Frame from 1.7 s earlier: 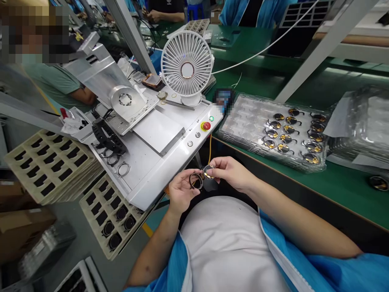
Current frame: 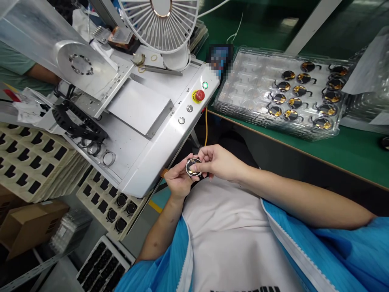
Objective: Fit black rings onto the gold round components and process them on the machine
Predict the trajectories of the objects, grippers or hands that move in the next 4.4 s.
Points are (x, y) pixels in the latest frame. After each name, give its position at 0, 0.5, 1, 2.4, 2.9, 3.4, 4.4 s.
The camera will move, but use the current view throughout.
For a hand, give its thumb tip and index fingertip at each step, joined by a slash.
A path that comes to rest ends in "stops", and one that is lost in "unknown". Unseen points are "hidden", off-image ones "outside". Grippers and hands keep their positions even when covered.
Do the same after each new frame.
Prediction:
black ring case 1: (193, 167) (185, 164) (181, 156) hidden hidden hidden hidden
gold and black round component 1: (193, 167) (185, 164) (181, 156) hidden hidden hidden hidden
black ring case 3: hidden hidden hidden hidden (139, 189) (109, 198) outside
left hand: (198, 178)/(184, 160) (187, 174)/(175, 159) (185, 165)/(165, 149) (205, 176)/(203, 169) (136, 197)/(133, 189) (100, 210)/(97, 208) unknown
right hand: (183, 172)/(200, 166) (172, 174)/(190, 163) (156, 105)/(174, 107) unknown

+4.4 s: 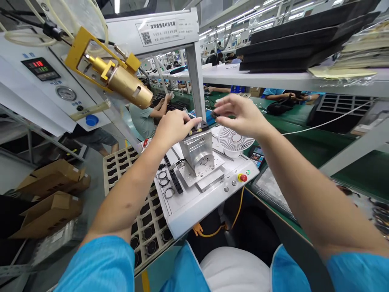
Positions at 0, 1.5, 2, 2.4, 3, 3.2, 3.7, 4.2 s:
black ring case 2: (215, 114) (247, 222) (233, 221) (227, 219) (236, 219) (248, 223) (228, 218) (232, 217)
gold and black round component 2: (322, 190) (322, 190) (322, 190) (327, 186) (287, 185) (253, 195) (240, 207) hidden
left hand: (200, 118)/(189, 129) (245, 236)/(240, 213) (239, 230)/(233, 213) (231, 222)/(227, 210) (243, 228)/(238, 208) (252, 239)/(246, 202) (238, 217)/(234, 202) (233, 221)/(231, 201)
right hand: (215, 123)/(215, 111) (248, 227)/(245, 201) (248, 216)/(246, 198) (329, 184)/(328, 186) (289, 185)/(290, 178) (250, 198)/(247, 184) (240, 203)/(241, 206) (243, 176)/(248, 177)

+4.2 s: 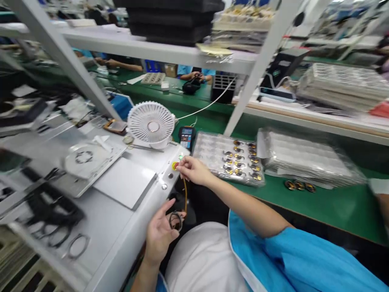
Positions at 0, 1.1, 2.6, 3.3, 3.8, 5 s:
black ring case 2: (176, 221) (151, 259) outside outside outside outside
gold and black round component 2: hidden (68, 290) outside hidden hidden outside
left hand: (175, 231)/(171, 202) (175, 262)/(133, 238) outside outside outside outside
right hand: (174, 170)/(178, 170) (115, 240)/(126, 226) outside/(114, 282) outside outside outside

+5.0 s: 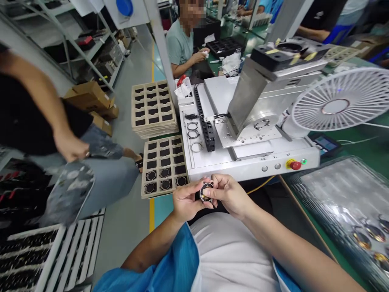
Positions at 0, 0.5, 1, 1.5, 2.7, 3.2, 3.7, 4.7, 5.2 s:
black ring case 2: (207, 192) (219, 182) (251, 169) (287, 172) hidden hidden hidden hidden hidden
gold and black round component 2: (207, 192) (219, 182) (251, 169) (287, 172) hidden hidden hidden hidden hidden
black ring case 3: (292, 46) (292, 46) (292, 46) (292, 46) (292, 46) (292, 46) (292, 46) outside (301, 175)
black ring case 4: (165, 173) (165, 173) (165, 173) (165, 173) hidden (166, 173) (180, 157) (296, 34) hidden
left hand: (212, 208)/(202, 184) (221, 192)/(219, 173) (248, 178)/(255, 155) (276, 183)/(284, 154) (269, 222)/(280, 210) (168, 179)/(168, 174) (177, 165)/(179, 162) (339, 3)/(275, 59) (288, 94)/(284, 56)
right hand: (201, 193)/(215, 192) (270, 147)/(277, 151) (268, 143)/(275, 148) (301, 169)/(297, 177) unknown

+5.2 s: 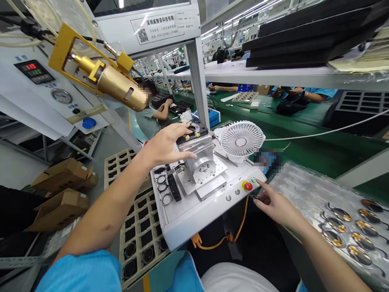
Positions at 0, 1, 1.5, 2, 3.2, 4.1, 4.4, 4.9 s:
black ring case 3: (261, 195) (244, 233) (237, 237) (240, 244) (216, 235) (238, 243) (231, 233) (224, 229)
gold and black round component 3: (339, 214) (339, 214) (339, 210) (288, 210) (215, 203) (247, 215) (246, 219) (232, 229)
left hand: (197, 157)/(193, 133) (247, 242)/(243, 222) (246, 250)/(239, 227) (249, 271)/(242, 228) (222, 253)/(210, 207) (239, 256)/(244, 231) (236, 251)/(229, 219) (227, 247)/(219, 217)
right hand: (255, 198)/(255, 180) (256, 239)/(256, 211) (324, 206)/(344, 214) (277, 214)/(274, 198) (226, 185)/(233, 186) (239, 220)/(239, 216) (238, 219)/(243, 222) (227, 235)/(235, 228)

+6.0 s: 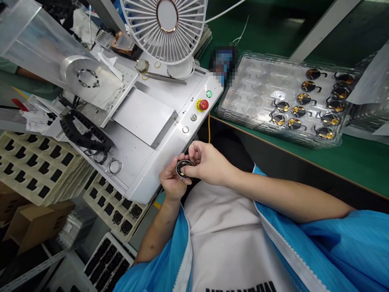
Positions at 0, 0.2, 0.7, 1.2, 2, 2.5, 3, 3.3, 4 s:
black ring case 3: (185, 169) (185, 169) (168, 162) (171, 163) (262, 134) hidden hidden hidden hidden
gold and black round component 3: (185, 169) (185, 169) (168, 162) (171, 163) (262, 134) hidden hidden hidden hidden
black ring case 4: hidden hidden hidden hidden hidden outside outside outside (185, 46)
black ring case 5: hidden hidden hidden hidden hidden (138, 205) (124, 211) (21, 224) hidden
left hand: (189, 182)/(174, 161) (193, 181)/(177, 162) (173, 169)/(159, 157) (184, 167)/(154, 149) (204, 181)/(194, 164) (148, 209)/(148, 202) (131, 212)/(136, 216) (37, 232)/(40, 232) (50, 58)/outside
right hand: (183, 171)/(191, 157) (178, 176)/(191, 164) (160, 164)/(175, 149) (163, 143)/(181, 142) (256, 138)/(259, 139) unknown

